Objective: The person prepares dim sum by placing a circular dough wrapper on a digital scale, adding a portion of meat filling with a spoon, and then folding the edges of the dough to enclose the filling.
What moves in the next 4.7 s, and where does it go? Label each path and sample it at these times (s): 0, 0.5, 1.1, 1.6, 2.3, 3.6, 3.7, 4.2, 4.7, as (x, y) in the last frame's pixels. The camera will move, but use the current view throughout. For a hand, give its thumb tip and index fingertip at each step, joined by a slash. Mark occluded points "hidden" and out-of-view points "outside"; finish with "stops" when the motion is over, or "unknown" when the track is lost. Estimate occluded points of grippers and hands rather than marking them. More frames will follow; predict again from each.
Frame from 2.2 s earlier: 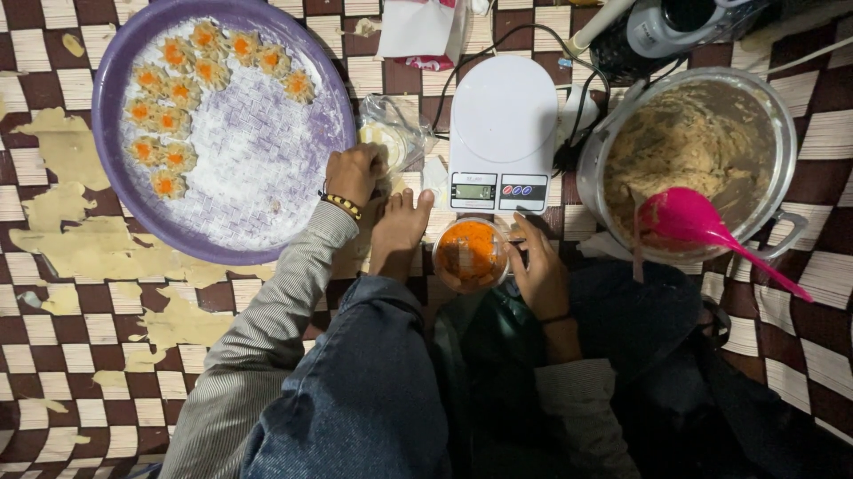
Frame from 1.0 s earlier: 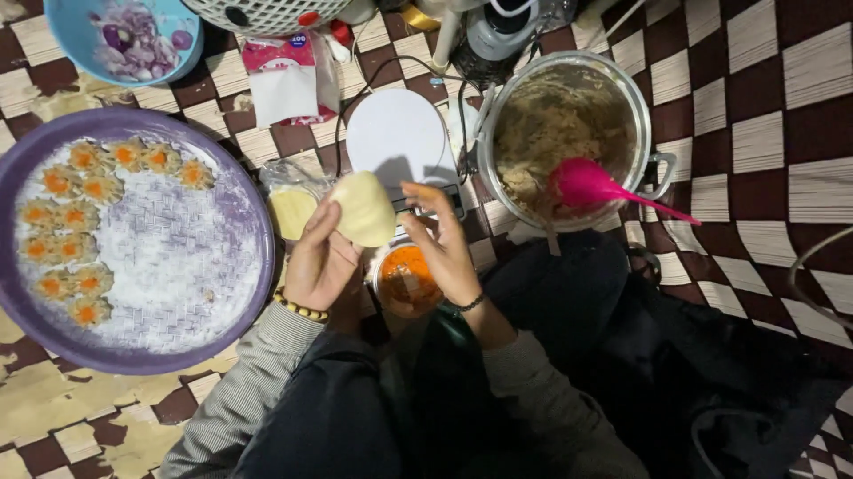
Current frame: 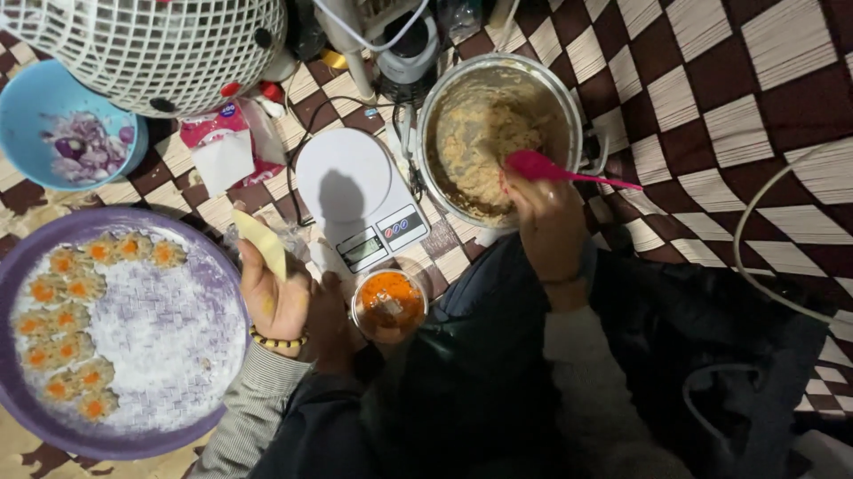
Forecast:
round yellow dough wrapper: (261, 242) (293, 242) (303, 242) (308, 242) (347, 214) (369, 213) (358, 212) (366, 223) (367, 224)
long metal fork: (504, 173) (486, 169) (492, 159) (484, 167) (550, 162) (466, 249) (534, 202) hidden hidden
left hand: (235, 244)/(250, 213) (261, 240)/(267, 201) (272, 239)/(278, 201) (279, 238)/(285, 202) (312, 198)/(340, 174) (330, 202)/(366, 172) (321, 205)/(356, 173) (329, 215)/(361, 184) (331, 216)/(362, 186)
right hand: (507, 196)/(504, 173) (483, 183)/(479, 179) (499, 161)/(500, 164) (524, 158)/(524, 181) (578, 183)/(590, 165) (538, 288)/(525, 272) (582, 247)/(569, 231) (514, 134)/(515, 127) (518, 135)/(521, 131)

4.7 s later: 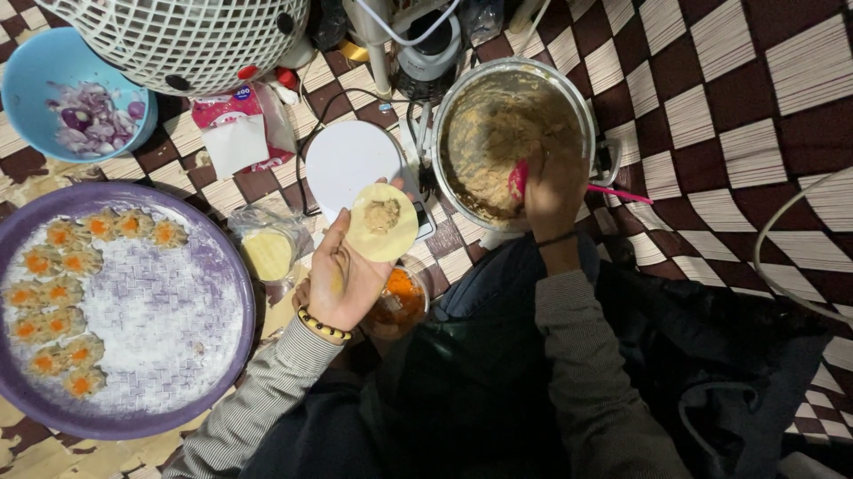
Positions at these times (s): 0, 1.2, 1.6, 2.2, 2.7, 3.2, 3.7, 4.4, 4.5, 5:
long metal fork: hidden (488, 221) (465, 269) (502, 251) (484, 263) (566, 180) (554, 172) (540, 163) (570, 174) (489, 223)
left hand: (348, 212)/(380, 184) (338, 205)/(383, 175) (353, 211)/(396, 193) (348, 213)/(394, 195) (342, 212)/(394, 188) (343, 214)/(381, 191) (345, 216)/(381, 192) (340, 210)/(378, 188) (334, 211)/(380, 187) (326, 213)/(373, 185)
right hand: (537, 144)/(540, 140) (555, 235)/(536, 233) (529, 309)/(508, 293) (594, 301)/(577, 286) (568, 313)/(541, 296) (615, 216)/(604, 198) (530, 141)/(539, 140) (607, 185)/(602, 183) (649, 194)/(634, 199) (570, 225)/(545, 252)

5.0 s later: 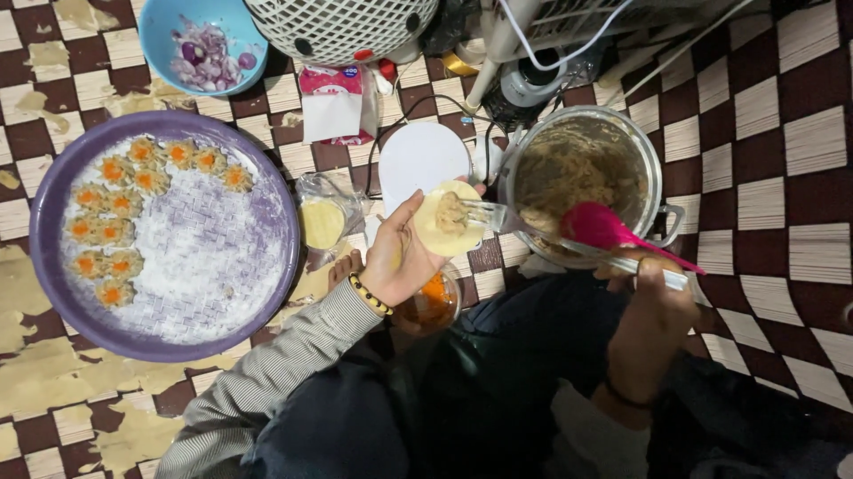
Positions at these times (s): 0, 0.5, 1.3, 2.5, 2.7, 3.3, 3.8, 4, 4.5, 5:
round yellow dough wrapper: (450, 218) (452, 219) (408, 185) (419, 173) stops
long metal fork: (566, 243) (548, 267) (571, 248) (613, 267) (611, 268) (608, 228) (609, 194) stops
left hand: (422, 193)/(469, 181) (420, 190)/(468, 186) (401, 161)/(413, 170) (348, 227)/(364, 223) (377, 246)/(386, 243) (398, 278)/(401, 271) (384, 275)/(390, 265) (392, 266)/(394, 259) (397, 261)/(397, 257) (386, 251)/(387, 249)
right hand: (649, 264)/(615, 284) (617, 311)/(596, 303) (649, 309)/(628, 297) (673, 304)/(656, 287) (669, 304)/(663, 292) (644, 251)/(625, 244) (604, 171)/(611, 180) (603, 160)/(611, 159) (612, 149)/(611, 178) (645, 204)/(645, 204)

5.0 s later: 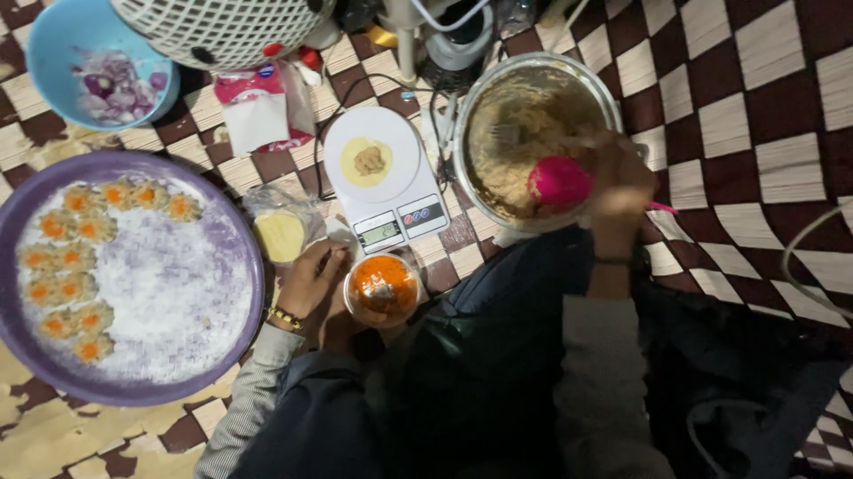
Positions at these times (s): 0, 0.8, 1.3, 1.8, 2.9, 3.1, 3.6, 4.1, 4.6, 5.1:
round yellow dough wrapper: (367, 161) (367, 161) (367, 161) (367, 161) (367, 161) (367, 161) (367, 161) (368, 163) (371, 162) (378, 175)
long metal fork: (553, 140) (409, 180) (420, 183) (547, 196) (504, 210) stops
left hand: (342, 251)/(345, 247) (329, 245)/(338, 246) (326, 246)/(336, 247) (332, 247)/(344, 252) (313, 233)/(327, 225) (315, 237)/(329, 228) (314, 225)/(327, 220) (338, 165)/(331, 153) (350, 170)/(340, 159) (361, 184)/(359, 182)
right hand: (599, 148)/(600, 147) (437, 206)/(425, 202) (449, 221)/(444, 212) (557, 218)/(561, 199) (531, 220)/(562, 171) (485, 233)/(483, 191) (404, 216)/(393, 183) (392, 154)/(395, 148) (392, 154)/(396, 150) (395, 158)/(394, 156)

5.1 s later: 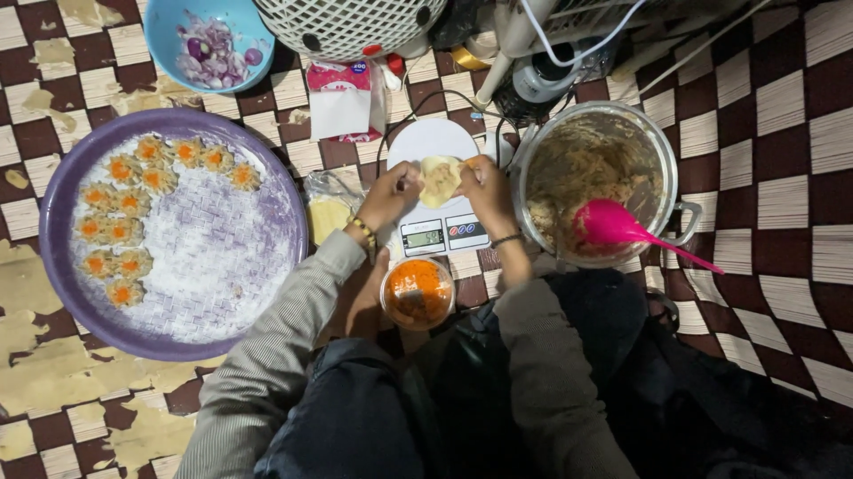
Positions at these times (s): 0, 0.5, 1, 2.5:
round yellow dough wrapper: (440, 181) (465, 186) (469, 197) (467, 215)
left hand: (422, 186)/(420, 184) (403, 160)/(449, 124) (401, 178)/(455, 128) (368, 184)/(448, 119)
right hand: (460, 169)/(458, 167) (507, 184)/(500, 169) (500, 221)/(507, 206) (489, 242)/(487, 262)

